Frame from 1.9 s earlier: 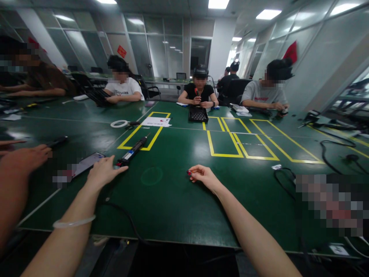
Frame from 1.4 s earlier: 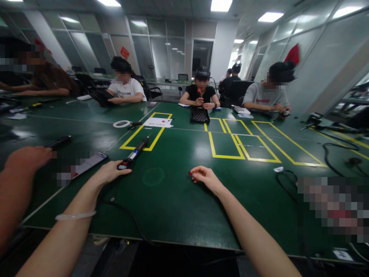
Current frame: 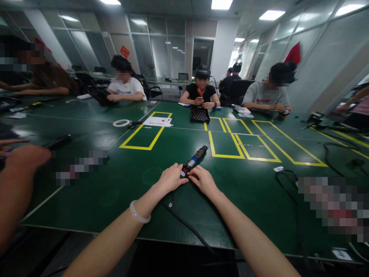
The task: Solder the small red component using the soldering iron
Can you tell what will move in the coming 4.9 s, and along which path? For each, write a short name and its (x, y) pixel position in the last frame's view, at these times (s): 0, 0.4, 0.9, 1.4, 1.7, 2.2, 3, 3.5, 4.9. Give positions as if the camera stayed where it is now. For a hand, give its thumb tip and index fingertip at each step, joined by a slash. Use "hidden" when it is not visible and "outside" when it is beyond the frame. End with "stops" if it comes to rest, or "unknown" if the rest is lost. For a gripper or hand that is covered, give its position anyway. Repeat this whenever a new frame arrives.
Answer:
black corded soldering iron with blue label: (194, 161) (196, 160) (195, 157) (153, 154) (137, 155) (138, 154) (138, 154) (138, 154) hidden
left hand: (187, 180)/(184, 170) (192, 175)/(186, 165) (188, 171)/(182, 163) (147, 166)/(140, 161) (132, 165)/(126, 159) (150, 158)/(150, 157) (189, 171)/(192, 167) (190, 173)/(191, 172) unknown
right hand: (190, 177)/(189, 177) (193, 172)/(191, 175) (198, 169)/(195, 172) (197, 172)/(194, 174) (196, 173)/(193, 175) (196, 173)/(193, 174) (191, 173)/(191, 175) (192, 174)/(193, 171) (191, 177)/(191, 173)

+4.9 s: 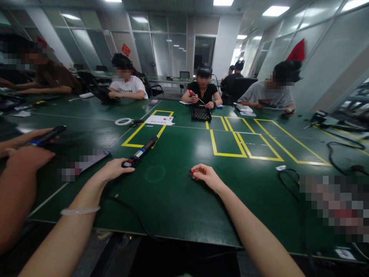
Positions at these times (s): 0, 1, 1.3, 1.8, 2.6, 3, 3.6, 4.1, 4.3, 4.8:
black corded soldering iron with blue label: hidden (196, 159) (196, 160) (196, 158) (135, 153) (132, 152) (129, 154) stops
small red component: (191, 172) (189, 174) (189, 173) hidden hidden hidden (170, 162) (188, 172) (193, 169) (191, 170)

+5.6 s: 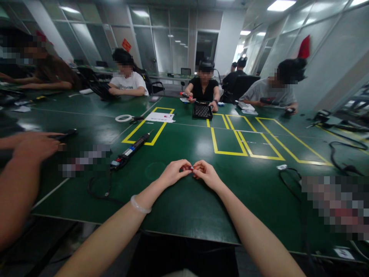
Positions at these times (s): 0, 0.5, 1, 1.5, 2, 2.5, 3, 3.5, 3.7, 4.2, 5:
black corded soldering iron with blue label: (130, 152) (130, 152) (130, 150) (140, 151) (183, 154) (196, 155) (197, 155) (176, 155) (154, 152) (136, 149) (132, 152)
left hand: (192, 171)/(192, 169) (150, 150)/(147, 145) (124, 166)/(117, 159) (139, 167)/(131, 163) (177, 172)/(172, 166) (188, 175)/(184, 169) (191, 171)/(184, 164) (168, 169)/(161, 164) (146, 167)/(138, 163) (129, 165)/(125, 162) (193, 165)/(196, 160)

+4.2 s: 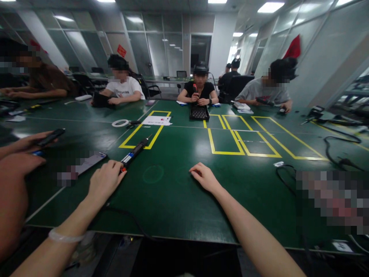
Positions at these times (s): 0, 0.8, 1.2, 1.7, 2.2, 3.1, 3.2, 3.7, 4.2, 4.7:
black corded soldering iron with blue label: (132, 154) (128, 157) (128, 157) (128, 157) (128, 157) (129, 158) (132, 157) (173, 155) (192, 156) (194, 157)
left hand: (125, 171)/(121, 168) (190, 168)/(193, 162) (192, 174)/(193, 168) (188, 170)/(189, 171) (191, 173)/(190, 172) (126, 172)/(121, 168) (131, 171)/(124, 168) (170, 172)/(164, 168) (186, 175)/(181, 167) (189, 176)/(182, 168)

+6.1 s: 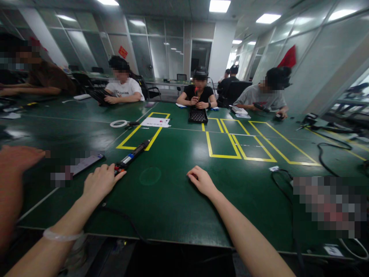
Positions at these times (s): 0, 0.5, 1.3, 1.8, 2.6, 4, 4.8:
black corded soldering iron with blue label: (131, 156) (131, 156) (129, 159) (129, 159) (129, 159) (144, 155) (193, 160)
left hand: (124, 173)/(116, 167) (126, 165)/(122, 166) (188, 168)/(190, 166) (189, 173)/(189, 170) (189, 174)/(189, 171) (139, 171)/(134, 169) (183, 178)/(183, 166)

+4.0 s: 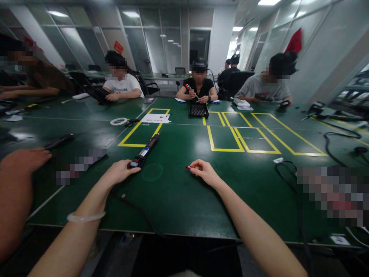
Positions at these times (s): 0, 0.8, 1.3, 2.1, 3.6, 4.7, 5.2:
black corded soldering iron with blue label: (145, 152) (195, 155) (196, 154) (184, 152) (124, 152) stops
small red component: (188, 168) (188, 168) (188, 168) hidden (177, 156) (191, 166) (190, 165)
left hand: (141, 167)/(135, 166) (185, 173)/(184, 161) (190, 174)/(185, 163) (176, 167)/(170, 159) (179, 156)/(183, 154) (191, 168)/(191, 166) (190, 168)/(191, 165)
right hand: (190, 170)/(191, 168) (190, 170)/(190, 170) (189, 169)/(188, 170) (197, 164)/(196, 167) (194, 166)/(192, 166) stops

